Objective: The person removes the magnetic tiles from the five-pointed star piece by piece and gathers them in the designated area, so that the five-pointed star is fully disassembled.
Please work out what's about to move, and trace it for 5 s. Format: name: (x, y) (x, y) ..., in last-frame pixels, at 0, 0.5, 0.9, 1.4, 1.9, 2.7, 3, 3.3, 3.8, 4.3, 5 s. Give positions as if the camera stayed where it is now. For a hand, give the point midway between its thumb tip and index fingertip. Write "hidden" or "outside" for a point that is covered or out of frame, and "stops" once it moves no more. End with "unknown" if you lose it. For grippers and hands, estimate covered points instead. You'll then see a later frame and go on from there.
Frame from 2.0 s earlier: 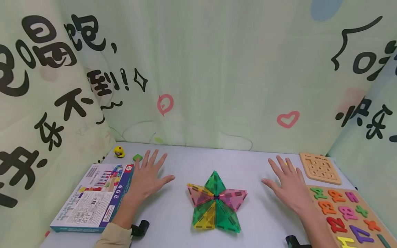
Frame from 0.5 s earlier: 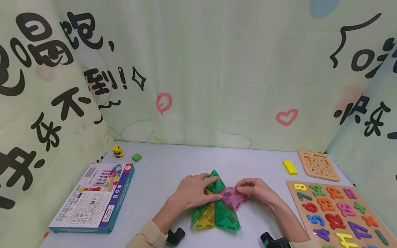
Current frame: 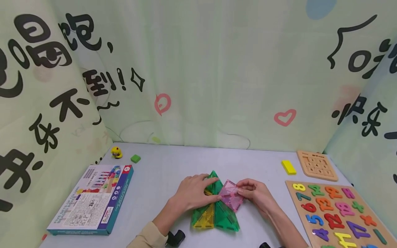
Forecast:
pink triangular magnetic tile: (230, 188) (231, 187) (233, 186) (241, 162) stops
pink triangular magnetic tile: (234, 202) (234, 202) (234, 202) (234, 202) (234, 202) (233, 201) (232, 202) (233, 202) (239, 189) (242, 173) (239, 171)
left hand: (225, 185) (227, 191) (226, 195) stops
right hand: (241, 185) (243, 185) (245, 182) (254, 159) (252, 160) (243, 189) (243, 193) (243, 193) (251, 182) (253, 166) (246, 175)

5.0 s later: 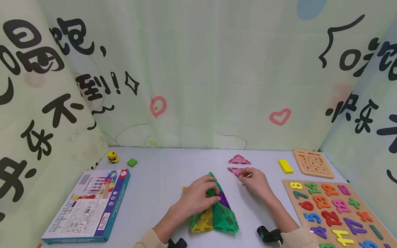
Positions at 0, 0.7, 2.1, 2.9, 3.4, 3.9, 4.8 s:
purple triangular magnetic tile: (224, 200) (223, 200) (232, 194) (237, 191) stops
left hand: (224, 196) (222, 195) (226, 198) (225, 204) (225, 203) (225, 204) (223, 208)
right hand: (243, 175) (230, 195) (239, 191) (245, 188) (232, 206) (235, 205) (238, 203)

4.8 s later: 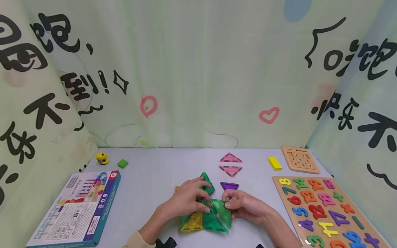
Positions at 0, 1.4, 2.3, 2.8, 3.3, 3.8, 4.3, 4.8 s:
green triangular magnetic tile: (223, 209) (254, 170) (258, 172) stops
green triangular magnetic tile: (212, 223) (212, 223) (210, 219) (211, 219) (242, 205) (252, 183) (250, 181) (253, 183)
right hand: (230, 200) (259, 165) (218, 213) (222, 215) (248, 200) (261, 179) (255, 179) (218, 203)

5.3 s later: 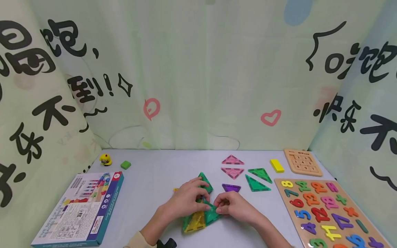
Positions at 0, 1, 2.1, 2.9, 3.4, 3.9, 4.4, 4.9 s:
green triangular magnetic tile: (212, 215) (252, 204) stops
green triangular magnetic tile: (207, 184) (207, 184) (205, 184) (203, 163) (197, 162) stops
left hand: (215, 204) (210, 184) (209, 188) (208, 188) stops
right hand: (220, 207) (261, 200) (210, 179) (211, 156) (207, 155) (207, 183) (203, 191) (211, 183)

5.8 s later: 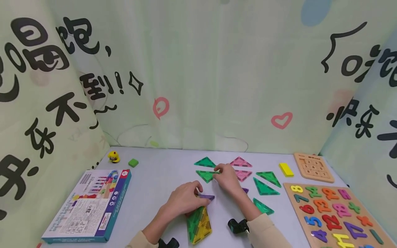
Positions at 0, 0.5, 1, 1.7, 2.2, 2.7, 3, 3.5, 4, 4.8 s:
yellow triangular magnetic tile: hidden hidden hidden hidden hidden (199, 201) (199, 202) (189, 188) (180, 163) (176, 166)
green and yellow magnetic tile assembly: (198, 225) (198, 225) (198, 226) (198, 226) (199, 226) (201, 225) (202, 226) (204, 229) (204, 228) (207, 225)
left hand: (211, 196) (211, 196) (211, 195) (209, 196) (208, 199) (204, 198) (205, 197) (199, 184) (189, 163) (201, 203)
right hand: (219, 172) (212, 193) (213, 189) (218, 190) (208, 203) (207, 199) (206, 199) (204, 203) (205, 202) (207, 197)

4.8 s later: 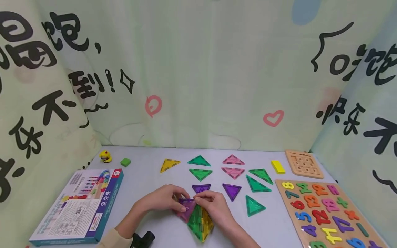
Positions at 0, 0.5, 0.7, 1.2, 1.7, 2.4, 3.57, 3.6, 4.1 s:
pink triangular magnetic tile: (185, 210) (185, 210) (186, 209) (185, 209) (184, 208) (178, 182) (177, 178) stops
left hand: (194, 201) (192, 201) (191, 199) (190, 202) (189, 201) (181, 179) (191, 199) (191, 199) (186, 193)
right hand: (200, 195) (199, 197) (200, 196) (201, 197) (202, 198) (203, 199) (202, 201) stops

